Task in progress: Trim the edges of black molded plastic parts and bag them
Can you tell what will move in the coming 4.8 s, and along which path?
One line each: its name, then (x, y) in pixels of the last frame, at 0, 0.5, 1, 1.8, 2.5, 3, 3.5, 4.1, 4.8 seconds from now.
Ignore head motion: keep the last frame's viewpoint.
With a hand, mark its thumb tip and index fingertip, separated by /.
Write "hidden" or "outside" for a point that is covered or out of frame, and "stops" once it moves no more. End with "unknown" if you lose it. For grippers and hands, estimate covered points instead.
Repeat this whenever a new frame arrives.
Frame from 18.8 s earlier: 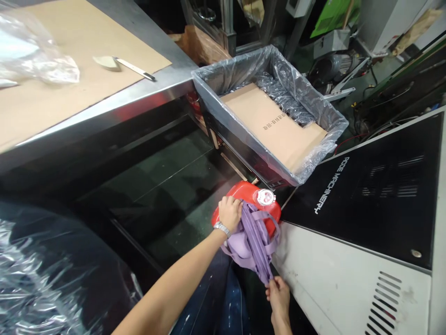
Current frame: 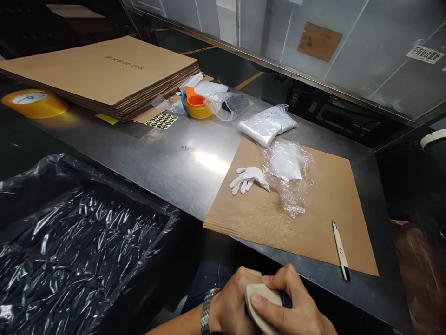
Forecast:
black molded plastic part: hidden (248, 281) (246, 274) (251, 286) (253, 262) (253, 251) (266, 270) (264, 263) (280, 278)
beige wedge-shaped polishing pad: (262, 305) (274, 271) (275, 265) (277, 256) (245, 296) (307, 238) (313, 227) stops
cream utility knife with black end: (341, 251) (341, 251) (341, 251) (341, 251) (341, 251) (341, 251) (340, 241) (339, 240) (348, 250)
left hand: (263, 327)/(245, 313) (246, 250)/(264, 264) (253, 235)/(272, 244) (251, 236)/(283, 256) (249, 224)/(271, 249) (253, 242)/(266, 243) (266, 294)/(277, 263) (260, 291)/(274, 262) (276, 304)/(279, 264)
right hand: (270, 321)/(260, 294) (281, 292)/(280, 255) unknown

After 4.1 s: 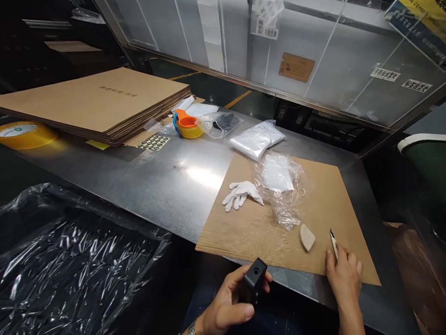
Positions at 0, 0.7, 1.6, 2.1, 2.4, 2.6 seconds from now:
black molded plastic part: (252, 284) (266, 300) (268, 308) (267, 306) (265, 305) (249, 289)
cream utility knife with black end: (336, 249) (341, 260) stops
left hand: (253, 315)/(268, 280) (272, 329)/(273, 283) unknown
right hand: (330, 251)/(336, 244) (278, 305)/(279, 277) (283, 309)/(285, 302) (283, 306)/(282, 299) (284, 304)/(287, 298) (321, 257)/(319, 252)

